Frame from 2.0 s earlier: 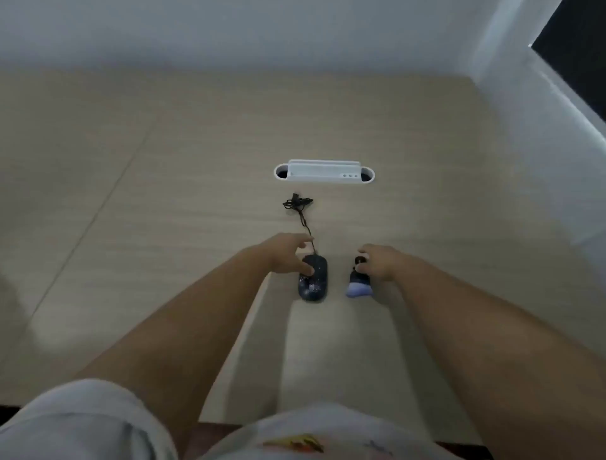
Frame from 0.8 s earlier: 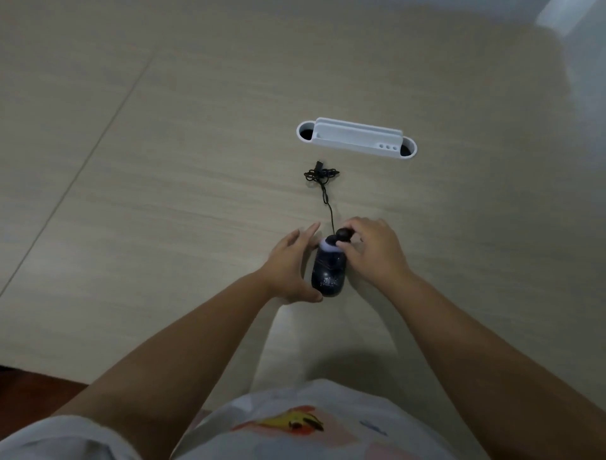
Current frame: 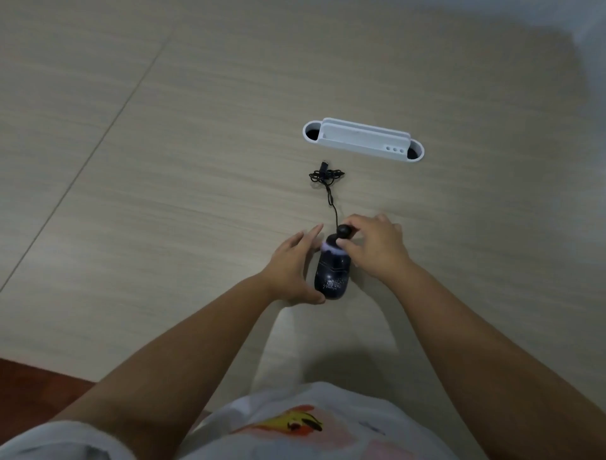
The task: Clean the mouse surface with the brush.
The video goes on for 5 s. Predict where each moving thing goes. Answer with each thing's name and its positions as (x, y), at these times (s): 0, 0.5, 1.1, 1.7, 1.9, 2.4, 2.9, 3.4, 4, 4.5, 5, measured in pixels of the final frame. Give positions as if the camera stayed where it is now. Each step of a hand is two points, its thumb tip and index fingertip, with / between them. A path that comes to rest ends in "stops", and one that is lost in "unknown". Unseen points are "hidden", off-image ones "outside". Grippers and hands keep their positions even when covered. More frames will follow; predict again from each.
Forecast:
black brush with lavender bristles: (337, 241) (343, 252) (346, 254) (341, 301) (344, 268) (334, 268) (345, 291) (350, 294) (367, 258) (363, 269) (344, 267)
left hand: (327, 300)/(319, 222) (326, 300)/(319, 222) (328, 302)/(322, 224) (331, 305)/(323, 229) (324, 305)/(321, 228) (322, 305)/(319, 226) (329, 300)/(325, 224) (330, 300)/(329, 224) stops
right hand: (340, 236)/(341, 228) (348, 248)/(351, 240) (353, 252)/(354, 244) (349, 307)/(344, 297) (353, 275)/(351, 265) (340, 277)/(334, 267) (354, 297)/(353, 290) (358, 300)/(360, 289) (372, 261)/(375, 252) (373, 264)/(385, 265) (352, 256)/(356, 254)

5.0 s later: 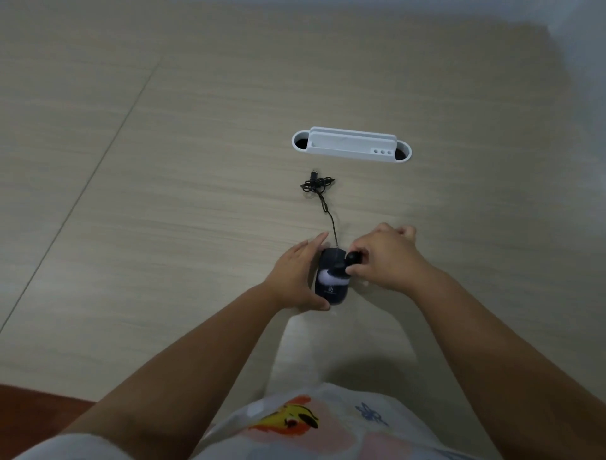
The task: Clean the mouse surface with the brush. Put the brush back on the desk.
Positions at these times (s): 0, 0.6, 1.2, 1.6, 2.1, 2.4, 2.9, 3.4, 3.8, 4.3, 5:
black brush with lavender bristles: (340, 270) (341, 246) (349, 260) (346, 265) (339, 252) (344, 247) (347, 267) (345, 285) (347, 278) (370, 278) (389, 277)
left hand: (331, 308)/(324, 233) (337, 310)/(326, 229) (338, 310)/(331, 230) (339, 311)/(330, 232) (339, 311)/(328, 231) (339, 311)/(325, 229) (340, 310)/(327, 232) (337, 309)/(331, 248) (335, 307)/(331, 246) (337, 309)/(329, 244) (336, 304)/(332, 236)
right hand: (346, 259)/(350, 256) (343, 237)/(349, 235) (353, 257)/(358, 251) (354, 269)/(355, 260) (342, 252)/(345, 240) (348, 241)/(353, 234) (353, 256)/(362, 257) (347, 274)/(351, 268) (352, 271)/(353, 261) (377, 270)/(379, 263) (396, 271)/(399, 269)

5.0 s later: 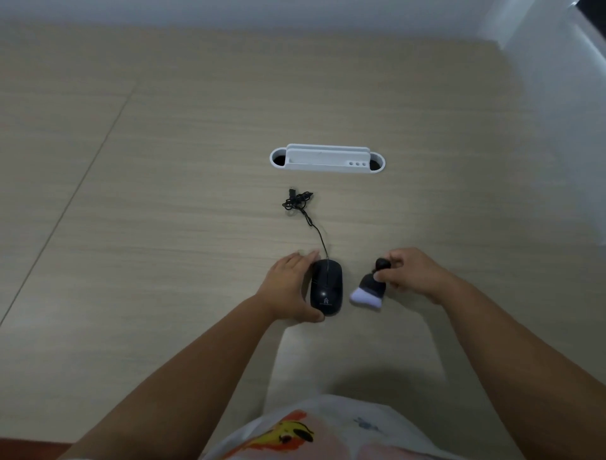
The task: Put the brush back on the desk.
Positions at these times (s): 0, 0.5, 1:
right hand: (378, 278)/(381, 276) (375, 282)/(369, 269) (364, 290)/(369, 270)

